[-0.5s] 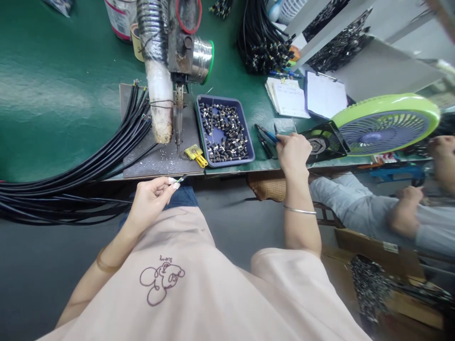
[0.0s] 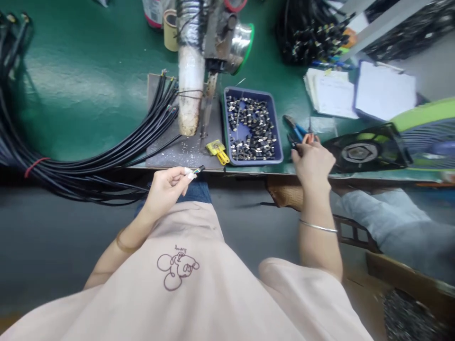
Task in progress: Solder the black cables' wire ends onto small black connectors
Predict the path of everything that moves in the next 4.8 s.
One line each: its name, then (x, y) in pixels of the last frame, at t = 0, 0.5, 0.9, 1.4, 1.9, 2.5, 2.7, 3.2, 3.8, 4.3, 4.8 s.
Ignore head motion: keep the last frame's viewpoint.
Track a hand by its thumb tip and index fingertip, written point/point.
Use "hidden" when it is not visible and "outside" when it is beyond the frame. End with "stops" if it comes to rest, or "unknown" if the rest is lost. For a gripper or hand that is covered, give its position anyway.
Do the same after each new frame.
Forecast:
black tweezers: (294, 148) (276, 154) (206, 176) (202, 174) (201, 173) (204, 174) (206, 177) (209, 174) (205, 173) (214, 176) (213, 175)

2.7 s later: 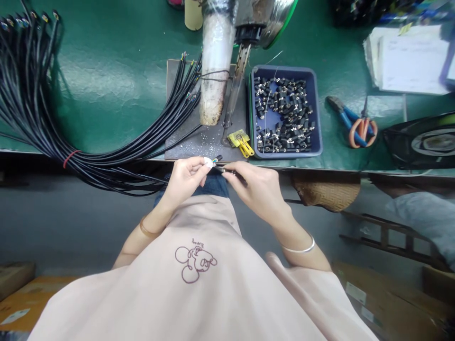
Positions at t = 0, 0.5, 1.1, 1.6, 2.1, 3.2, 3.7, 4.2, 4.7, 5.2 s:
black cable with coloured wire ends: (207, 164) (207, 163) (207, 166) (207, 165) (207, 161) (211, 168) (211, 164) (227, 183) (210, 160) (210, 155)
small black connector: (219, 158) (220, 156) (215, 155) (220, 158) (220, 155) (228, 167) (228, 158) (237, 184) (227, 155) (229, 148)
black tweezers: (230, 170) (233, 168) (228, 167) (238, 170) (237, 170) (247, 168) (244, 153) (282, 145) (320, 135) (320, 135)
thin silver solder wire: (267, 100) (267, 100) (267, 100) (267, 100) (267, 100) hidden hidden hidden (272, 129) (272, 106)
left hand: (220, 163)/(210, 175) (220, 163)/(211, 173) (215, 167)/(211, 173) (220, 165)/(211, 173) (219, 162)/(210, 172) (221, 165)/(205, 184) (222, 162)/(218, 173) (227, 182)/(228, 191) (219, 158)/(202, 176) (219, 153)/(210, 170)
right hand: (223, 174)/(221, 172) (227, 170)/(224, 166) (222, 168)/(222, 166) (227, 170)/(224, 170) (229, 170)/(225, 167) (226, 168)/(221, 162) (229, 154)/(225, 161) unknown

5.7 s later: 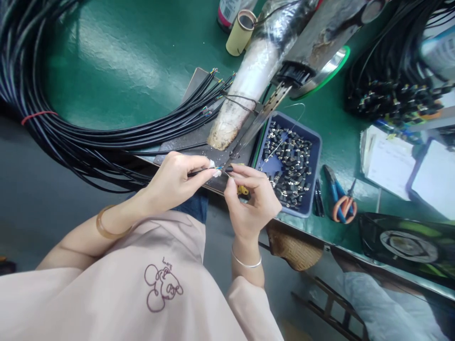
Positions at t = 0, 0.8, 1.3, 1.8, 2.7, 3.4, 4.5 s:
black cable with coloured wire ends: (206, 170) (206, 173) (206, 182) (205, 187) (205, 195) (206, 194) (179, 168)
small black connector: (229, 170) (229, 172) (229, 182) (228, 187) (224, 195) (227, 188) (180, 178)
black tweezers: (318, 200) (318, 200) (318, 200) (318, 200) (318, 200) (318, 200) (328, 219)
thin silver solder wire: (276, 149) (274, 150) (272, 152) (270, 153) (256, 160) (258, 161) (270, 162)
left hand: (214, 170)/(202, 184) (216, 174)/(203, 186) (217, 184)/(200, 195) (216, 189)/(199, 198) (216, 201)/(218, 206) (215, 197)/(213, 200) (188, 162)/(184, 169)
right hand: (230, 178)/(228, 184) (230, 182)/(230, 187) (230, 188)/(232, 192) (229, 191)/(231, 194) (226, 191)/(227, 195) (233, 191)/(235, 193) (352, 198)/(321, 205)

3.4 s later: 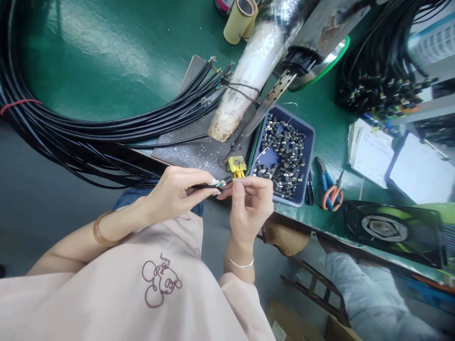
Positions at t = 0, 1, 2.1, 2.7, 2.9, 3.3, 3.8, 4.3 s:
black cable with coloured wire ends: (207, 187) (180, 160) (175, 168) (180, 173) (179, 173) (181, 171) stops
small black connector: (228, 180) (181, 171) (181, 176) (187, 179) (187, 180) (189, 181) stops
black tweezers: (310, 189) (320, 208) (190, 188) (194, 188) (196, 194) (198, 192) (223, 197) (196, 187)
thin silver solder wire: (260, 152) (273, 152) stops
left hand: (216, 189)/(214, 192) (190, 154)/(185, 162) (184, 168)/(177, 168) (187, 175)/(182, 173) (185, 172)/(181, 173) (190, 171)/(184, 174) (197, 167)/(182, 174) (197, 169)/(179, 175)
right hand: (234, 183)/(235, 185) (343, 187)/(314, 195) (185, 188)/(180, 184) (188, 187)/(183, 187) (188, 187)/(179, 195) (191, 187)/(180, 197) (213, 191)/(209, 184) (193, 191)/(191, 180)

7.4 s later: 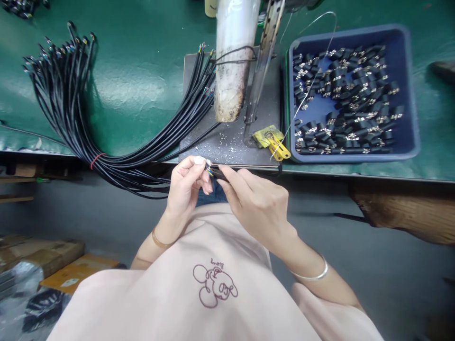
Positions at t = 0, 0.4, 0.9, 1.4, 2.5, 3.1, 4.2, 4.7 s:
black cable with coloured wire ends: (204, 165) (206, 165) (193, 167) hidden (206, 168) (220, 159) (230, 157) (226, 154)
small black connector: (213, 177) (215, 176) hidden hidden hidden (236, 152) (252, 156) (244, 157)
black tweezers: (222, 174) (223, 175) outside (436, 143) stops
thin silver solder wire: (306, 95) (306, 95) (306, 95) (306, 95) (336, 76) (321, 103) (277, 112) (277, 112)
left hand: (211, 159)/(203, 170) (212, 159)/(206, 170) (213, 159)/(213, 153) unknown
right hand: (220, 179)/(222, 169) (223, 181)/(222, 171) (436, 121)/outside (271, 166)/(266, 160) (337, 84)/(338, 87) (318, 114)/(329, 126) (262, 165)/(262, 168) (255, 171)/(255, 171)

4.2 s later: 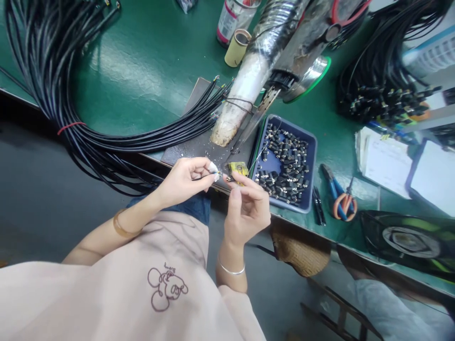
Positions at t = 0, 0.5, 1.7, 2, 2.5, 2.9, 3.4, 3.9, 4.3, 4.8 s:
black cable with coloured wire ends: (210, 172) (209, 169) (213, 162) (214, 161) (213, 167) (209, 171) (206, 176) stops
small black connector: (227, 178) (222, 177) (228, 166) (229, 166) (227, 171) (226, 174) (221, 184) (221, 181) hidden hidden
left hand: (220, 181)/(213, 181) (223, 180)/(211, 178) (223, 169)/(217, 172) (223, 171)/(218, 171) (223, 176)/(217, 177) (221, 178)/(211, 181) (217, 181)/(207, 191) (218, 183)/(207, 189) (224, 183)/(210, 186) (220, 179)/(208, 185)
right hand: (231, 188)/(231, 190) (226, 190)/(227, 190) (226, 176)/(224, 183) (225, 179)/(223, 185) (224, 182)/(223, 186) (225, 179)/(226, 186) (238, 181)/(231, 176) (229, 183)/(219, 178) (227, 184)/(219, 175) (226, 186)/(220, 174)

